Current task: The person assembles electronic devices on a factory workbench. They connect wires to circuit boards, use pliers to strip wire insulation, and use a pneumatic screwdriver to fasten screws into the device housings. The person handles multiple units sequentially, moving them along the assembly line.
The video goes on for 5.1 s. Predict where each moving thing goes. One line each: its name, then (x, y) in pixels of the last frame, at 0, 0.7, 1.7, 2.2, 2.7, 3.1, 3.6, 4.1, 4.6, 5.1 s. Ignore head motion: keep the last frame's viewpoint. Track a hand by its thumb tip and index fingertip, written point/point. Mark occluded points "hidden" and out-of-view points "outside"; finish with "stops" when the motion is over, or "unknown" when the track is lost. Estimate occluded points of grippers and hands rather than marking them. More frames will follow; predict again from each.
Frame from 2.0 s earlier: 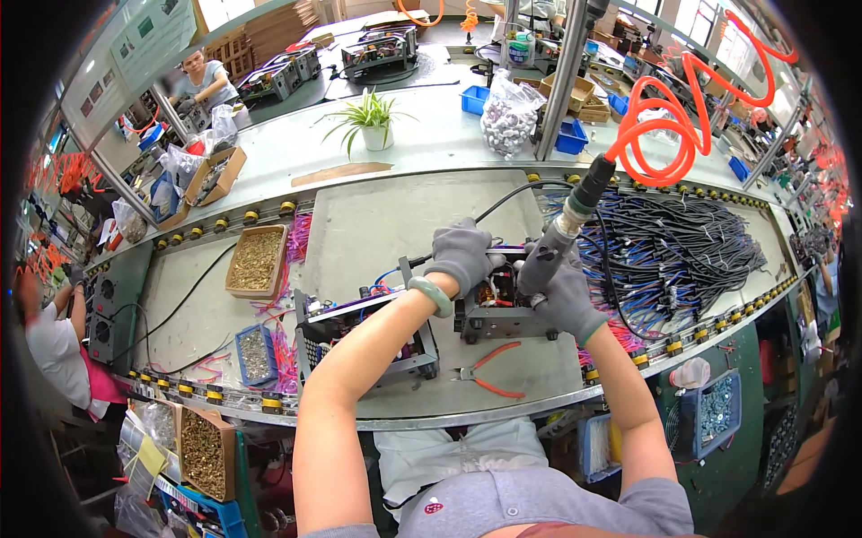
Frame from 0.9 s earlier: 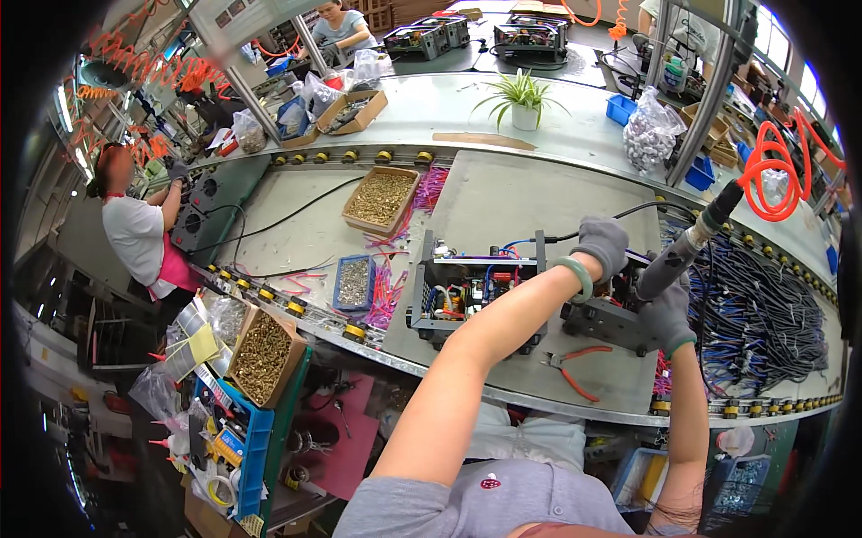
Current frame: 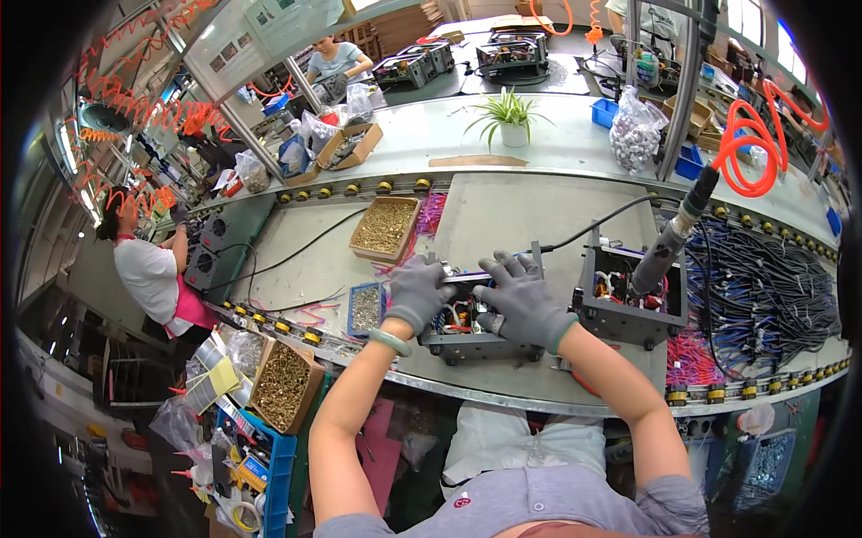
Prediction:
open black device housing with purple circuit board: (478, 312) (482, 316) (486, 313) (486, 313) (483, 295) (436, 254) (488, 267) (489, 283) (496, 238) (498, 241)
pneumatic screwdriver with orange coiled hose: (673, 235) (673, 235) (673, 235) (656, 216) (629, 274) (586, 239) (655, 263) (654, 295) (578, 402) (562, 409)
left hand: (454, 290)/(440, 278) (459, 284)/(448, 280) (268, 371)/(271, 371) (343, 326)/(342, 313) (425, 281)/(431, 253) (388, 268)/(375, 248) (476, 349)/(447, 321) (494, 349)/(455, 327) (508, 298)/(476, 279) (377, 315)/(371, 308)
right hand: (487, 315)/(482, 289) (492, 306)/(487, 293) (698, 298)/(726, 259) (622, 246)/(642, 220) (625, 244)/(610, 257) (575, 228)/(573, 229) (640, 258)/(641, 250) (623, 290)/(637, 280) (576, 413)/(571, 377) (575, 388)/(557, 403)

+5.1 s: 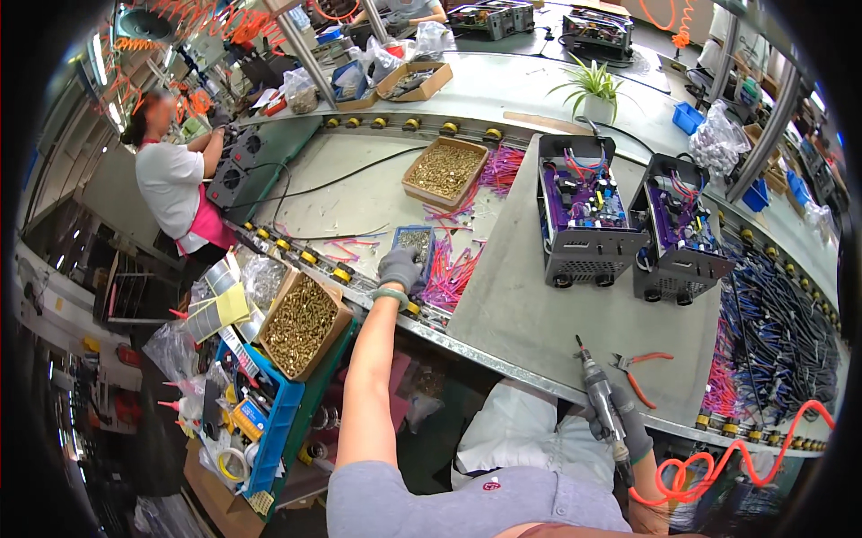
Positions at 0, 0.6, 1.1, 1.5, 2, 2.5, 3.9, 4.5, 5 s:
pneumatic screwdriver with orange coiled hose: (603, 406) (604, 415) (610, 418) (603, 418) (601, 425) (595, 417) (588, 409) (585, 374) (573, 363)
left hand: (420, 261)/(414, 252) (399, 250)/(398, 252) (388, 244)/(392, 251) (522, 298)/(526, 293) (536, 303)/(539, 305) (545, 317)/(541, 329) (542, 312)/(528, 325) (515, 239)/(538, 255) (551, 224)/(557, 229)
right hand: (620, 387)/(595, 398) (609, 389)/(586, 389) (605, 390)/(581, 389) (597, 403)/(582, 388) (586, 429)/(600, 398) (573, 439)/(575, 399) (566, 427)/(567, 390) (570, 366)/(567, 348) (565, 339)/(558, 329)

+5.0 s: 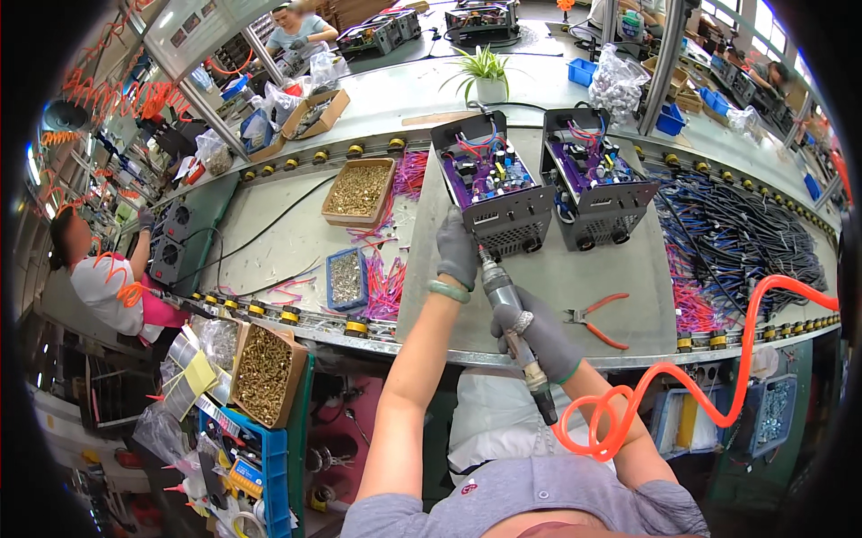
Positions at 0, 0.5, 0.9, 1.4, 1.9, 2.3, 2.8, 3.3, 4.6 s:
pneumatic screwdriver with orange coiled hose: (515, 331) (488, 336) (490, 335) (597, 363) (584, 370) (583, 370) (584, 385) (589, 380) (588, 309)
left hand: (463, 210)/(472, 213) (455, 206)/(470, 213) (450, 202)/(470, 212) (458, 269)/(467, 266) (504, 308)/(516, 310) (503, 312)/(516, 315) (520, 295)/(529, 305) (525, 290)/(532, 300) (542, 192)/(519, 188)
right hand: (501, 311)/(496, 305) (478, 299)/(472, 299) (477, 295)/(473, 296) (581, 336)/(573, 338) (570, 361)/(557, 351) (568, 337)/(557, 345) (566, 382)/(558, 364) (573, 380)/(561, 358) (572, 284)/(566, 279)

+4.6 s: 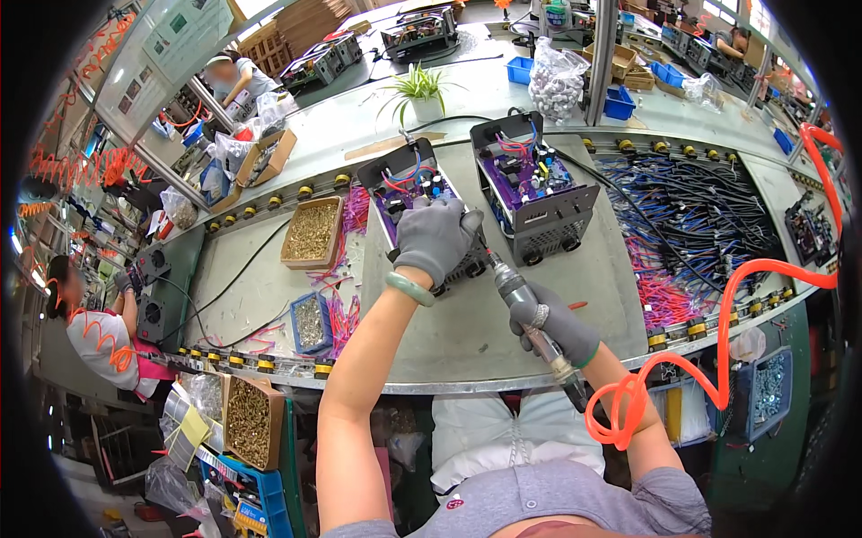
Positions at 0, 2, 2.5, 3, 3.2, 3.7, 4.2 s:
pneumatic screwdriver with orange coiled hose: (535, 330) (534, 336) (526, 332) (555, 406) (543, 408) (537, 416) (549, 411)
left hand: (475, 215)/(453, 214) (462, 215)/(443, 198) (462, 221)/(440, 213) (432, 341)/(433, 334) (433, 336)/(429, 330) (423, 330)/(420, 328) (467, 321)/(479, 329)
right hand: (512, 309)/(510, 302) (508, 308)/(507, 302) (507, 293)/(498, 295) (539, 413)/(528, 388) (526, 416)/(518, 389) (521, 424)/(512, 396) (538, 421)/(518, 388)

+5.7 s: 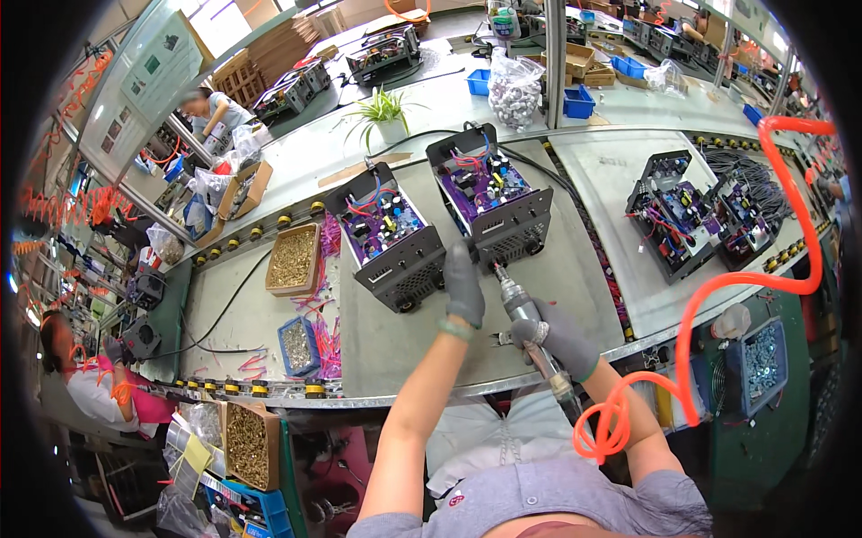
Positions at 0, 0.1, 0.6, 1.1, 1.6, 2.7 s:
pneumatic screwdriver with orange coiled hose: (536, 343) (539, 348) (545, 356) (551, 363) (545, 362) (534, 328)
left hand: (459, 240)/(473, 241) (463, 256)/(474, 257) (484, 258)/(493, 269) (490, 267)/(494, 283) (487, 273)/(489, 291) (459, 214)/(480, 218)
right hand: (515, 325)/(515, 316) (519, 334)/(517, 324) (524, 353)/(518, 329) (525, 368)/(528, 331) (526, 369)/(522, 335) (511, 310)/(512, 306)

